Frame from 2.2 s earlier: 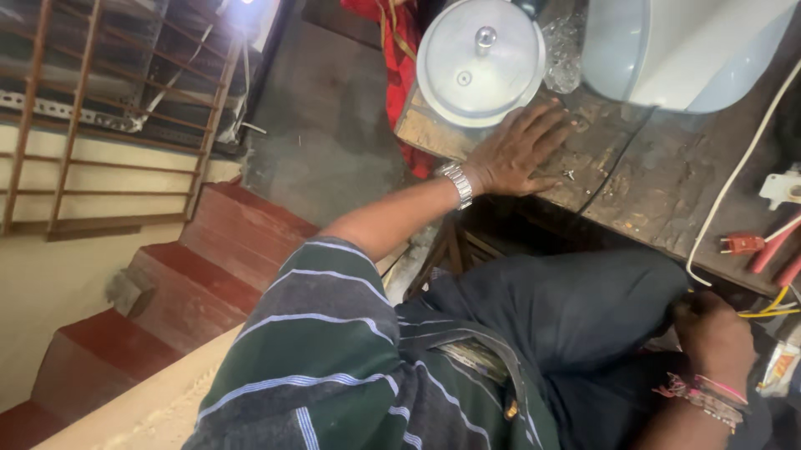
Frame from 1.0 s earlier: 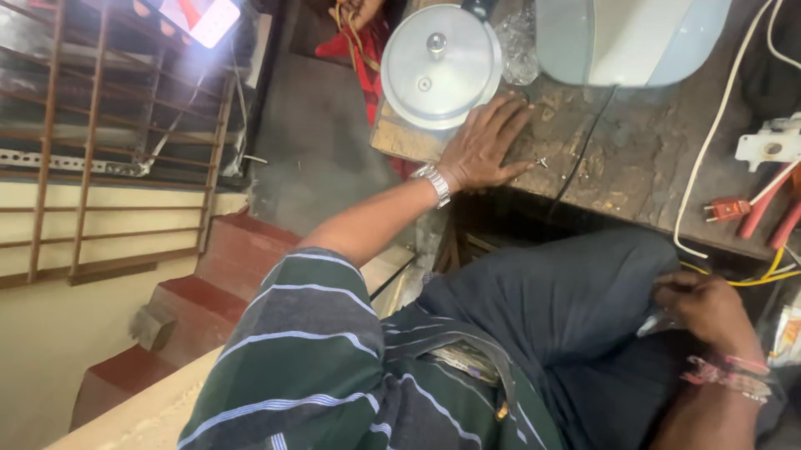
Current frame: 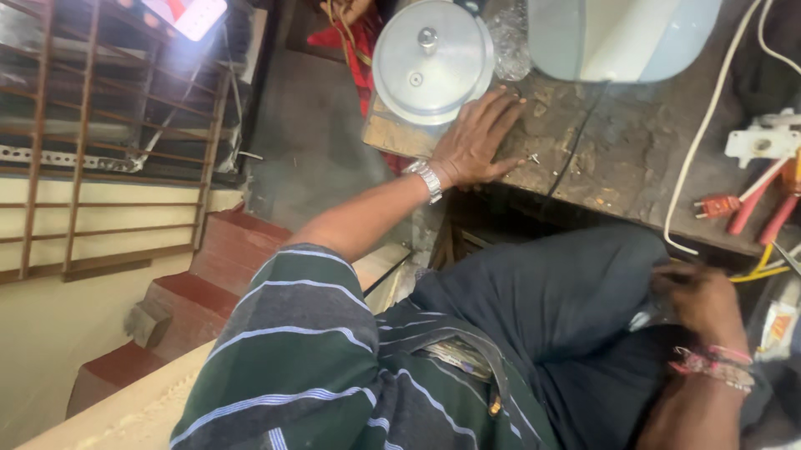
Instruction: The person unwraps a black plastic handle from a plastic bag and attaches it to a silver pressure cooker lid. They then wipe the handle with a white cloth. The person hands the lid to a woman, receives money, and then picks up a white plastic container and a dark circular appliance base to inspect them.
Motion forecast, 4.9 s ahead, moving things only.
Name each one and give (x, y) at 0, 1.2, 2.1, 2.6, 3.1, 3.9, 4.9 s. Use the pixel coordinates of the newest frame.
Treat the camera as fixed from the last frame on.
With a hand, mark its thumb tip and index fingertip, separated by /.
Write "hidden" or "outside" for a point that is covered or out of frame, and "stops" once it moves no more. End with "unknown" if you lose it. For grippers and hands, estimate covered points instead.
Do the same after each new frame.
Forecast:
left hand: (521, 162)/(519, 99) (521, 163)/(519, 99) (510, 167)/(510, 103) (500, 164)/(500, 102) (498, 166)/(497, 105) stops
right hand: (662, 280)/(659, 272) (655, 285)/(656, 279) (637, 283)/(640, 272) (625, 284)/(625, 276) (621, 283)/(622, 274) (643, 264)/(648, 259) (632, 282)/(632, 274)

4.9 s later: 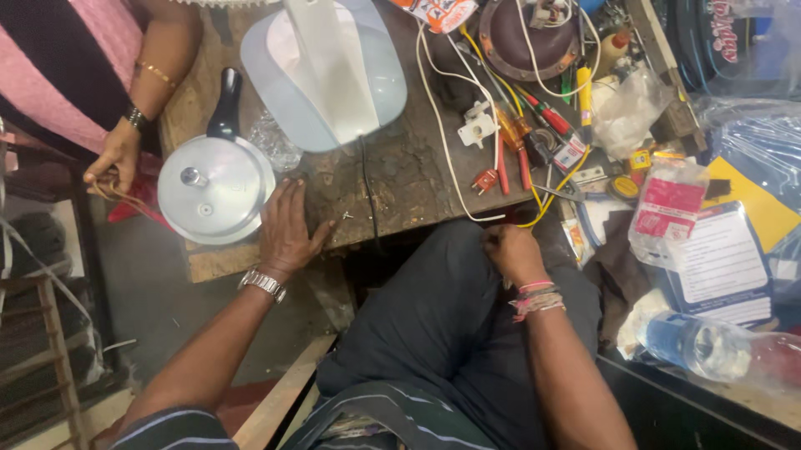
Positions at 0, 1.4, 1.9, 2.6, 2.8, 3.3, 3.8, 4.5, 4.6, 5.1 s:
purple banknote: hidden (90, 180) (90, 180) (90, 180) (90, 180) (90, 180) (90, 180) (292, 201) (295, 198) (443, 292)
left hand: (329, 221)/(299, 181) (402, 209)/(383, 164) (351, 197)/(313, 162) (360, 197)/(321, 164) (355, 194)/(315, 160) (352, 198)/(315, 165) (356, 196)/(318, 162) (350, 214)/(337, 190) (353, 216)/(341, 189) (352, 195)/(319, 163)
right hand: (487, 248)/(484, 241) (477, 252)/(476, 245) (471, 256)/(471, 249) (483, 243)/(487, 238) (478, 248)/(480, 245) (485, 240)/(485, 237) (482, 247)/(481, 241) (316, 198)/(316, 185) (315, 197)/(314, 187) (438, 278)/(431, 263)

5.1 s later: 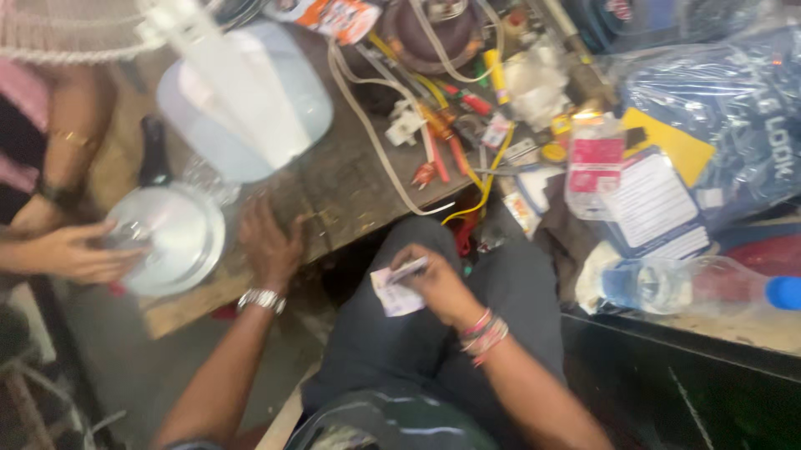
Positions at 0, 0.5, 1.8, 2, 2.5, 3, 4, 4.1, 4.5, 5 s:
folded wad of banknotes: hidden hidden hidden hidden hidden (397, 285) (397, 237) (392, 238) (393, 240) (401, 230)
left hand: (303, 216)/(263, 191) (357, 331)/(373, 322) (353, 424)/(351, 398) (355, 411)/(350, 377) (363, 421)/(355, 396) (382, 298)/(388, 288) (383, 228)/(389, 204) (386, 228)/(390, 203) (397, 240)/(397, 203) (392, 235)/(394, 198)
right hand: (399, 277)/(389, 264) (404, 288)/(387, 265) (405, 287)/(385, 276) (404, 285)/(384, 274) (412, 280)/(393, 272) (414, 259)/(400, 247) (403, 248)/(418, 207) (405, 248)/(416, 213) (411, 246)/(422, 226) (416, 233)/(415, 223)

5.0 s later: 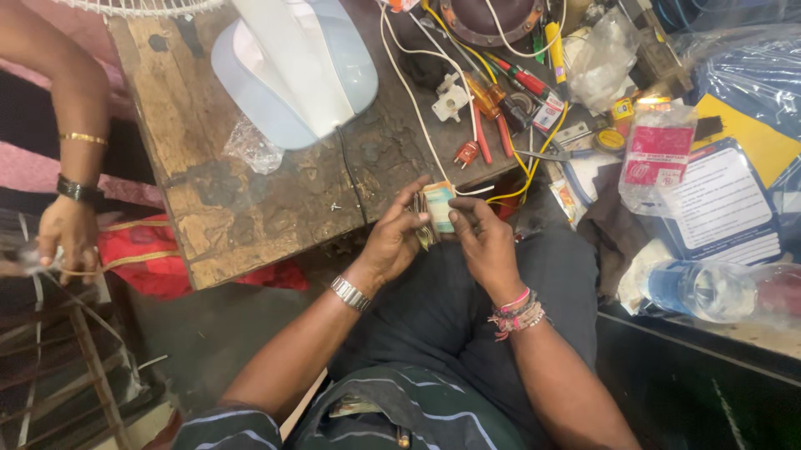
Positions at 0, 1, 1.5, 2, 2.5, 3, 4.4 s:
folded wad of banknotes: (434, 211) (453, 203) (453, 231) hidden hidden hidden (366, 404)
blue-green banknote: (441, 210) (437, 217) (265, 167) (138, 192) (68, 91) hidden hidden
left hand: (424, 217)/(429, 178) (424, 215)/(432, 185) (279, 202)/(277, 196) (154, 196)/(158, 183) (162, 177)/(175, 171) (266, 175)/(236, 165) (327, 219)/(326, 212)
right hand: (449, 216)/(449, 206) (445, 211)/(455, 206) (458, 242)/(479, 194) (401, 405)/(376, 357) (392, 439)/(363, 418) (381, 442)/(367, 428) (442, 258)/(433, 244)

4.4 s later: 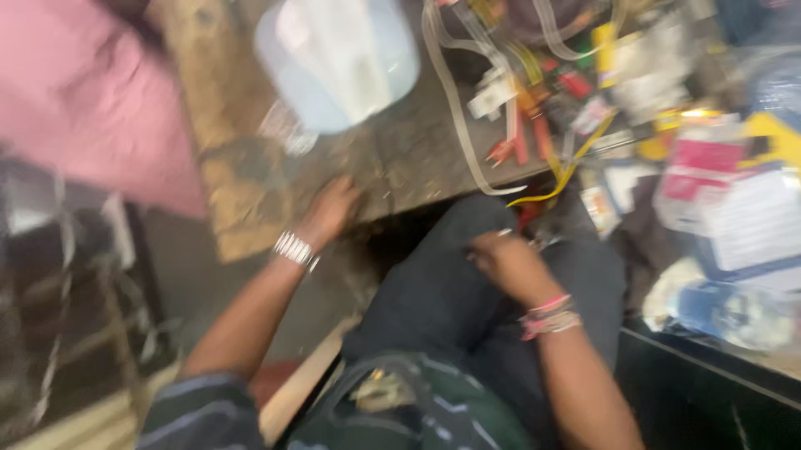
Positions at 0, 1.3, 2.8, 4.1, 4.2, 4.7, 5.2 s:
white table fan with pale blue base: (335, 44) outside outside stops
round black ceiling fan motor with silver rim: hidden hidden outside (408, 10) (413, 17) (417, 9) (423, 13)
left hand: (360, 199)/(360, 191) (378, 38)/(322, 8) outside (400, 61)/(403, 63) (402, 66)/(407, 65) (408, 34)/(399, 21) outside
right hand: (475, 252)/(467, 238) (498, 198)/(499, 187) (414, 177)/(424, 172) (417, 172)/(430, 170) stops

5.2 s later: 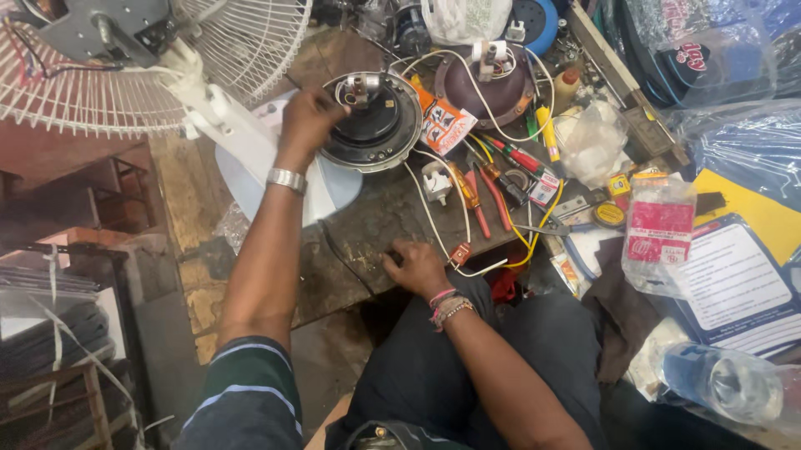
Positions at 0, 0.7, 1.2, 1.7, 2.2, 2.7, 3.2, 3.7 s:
round black ceiling fan motor with silver rim: (368, 117) (368, 117) (362, 121) (343, 71) (345, 56) stops
orange and white packet: (442, 122) (442, 122) (442, 122) (442, 122) (420, 91) (386, 114) stops
small black motor: (411, 31) (411, 31) (411, 31) (411, 31) (411, 31) (406, 38) (403, 43) (407, 50)
left hand: (347, 107)/(334, 104) (346, 41)/(326, 33) (382, 168)/(392, 170) (345, 111)/(350, 116) (404, 115)/(406, 106) (389, 45)/(391, 35) (386, 21)/(385, 19) (388, 28)/(381, 20)

